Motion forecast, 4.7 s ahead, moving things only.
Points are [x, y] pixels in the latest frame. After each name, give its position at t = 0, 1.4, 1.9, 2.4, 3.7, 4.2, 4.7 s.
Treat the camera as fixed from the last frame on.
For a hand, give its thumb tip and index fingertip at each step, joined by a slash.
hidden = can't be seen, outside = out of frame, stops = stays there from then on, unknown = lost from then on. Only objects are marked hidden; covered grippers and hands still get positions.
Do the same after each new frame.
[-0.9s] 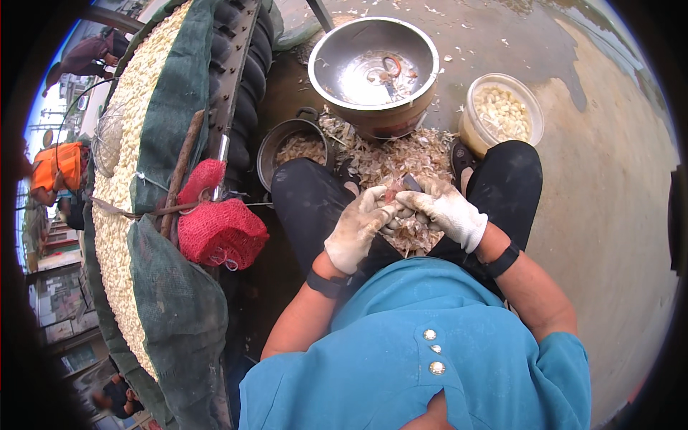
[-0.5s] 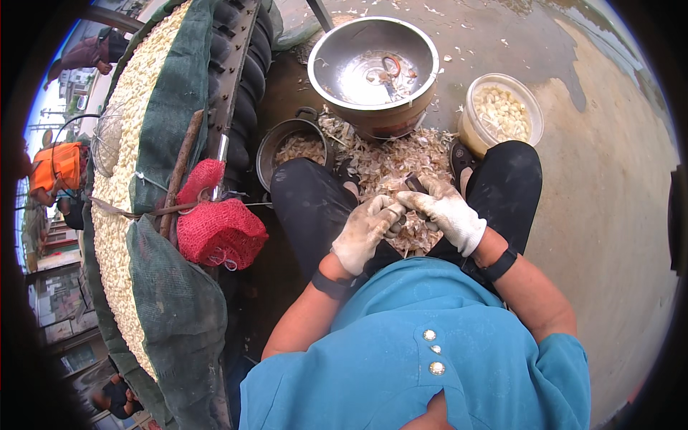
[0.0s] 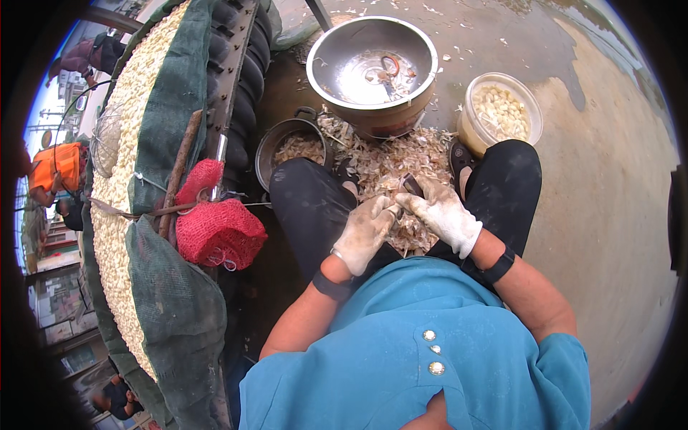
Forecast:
small dark peeling knife: [413, 187] [427, 181] [424, 186] [433, 175] [460, 71] [399, 76] hidden
garlic clove: [394, 205] [394, 204] [407, 201] [406, 193] hidden hidden hidden
left hand: [395, 217]/[394, 215] [374, 200]/[384, 218] [401, 215]/[405, 205] [384, 190]/[397, 190] [404, 125]/[404, 136] [411, 135]/[416, 141] [411, 130]/[419, 134]
right hand: [402, 196]/[410, 190] [413, 186]/[405, 195] [414, 193]/[404, 204] [420, 182]/[412, 192] [451, 76]/[462, 83] [406, 78]/[407, 74] [407, 87]/[407, 82]

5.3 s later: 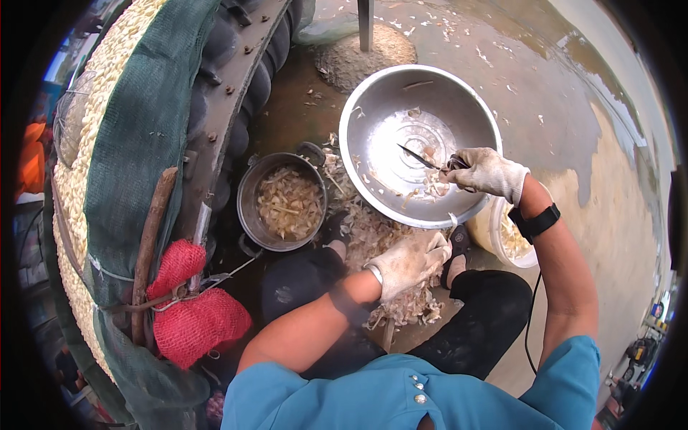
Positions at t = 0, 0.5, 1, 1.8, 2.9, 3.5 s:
orange-handled scissors: [439, 168] [415, 222] [408, 295] hidden hidden [414, 282]
left hand: [447, 255]/[446, 256] [432, 230]/[437, 216] [402, 205]/[402, 200] [414, 212]/[413, 207] [411, 209]/[413, 203] [370, 178]/[383, 175]
right hand: [451, 177]/[458, 177] [433, 249]/[432, 240] [408, 304]/[420, 293] [409, 268]/[411, 264] [398, 282]/[404, 271] [470, 193]/[459, 211]

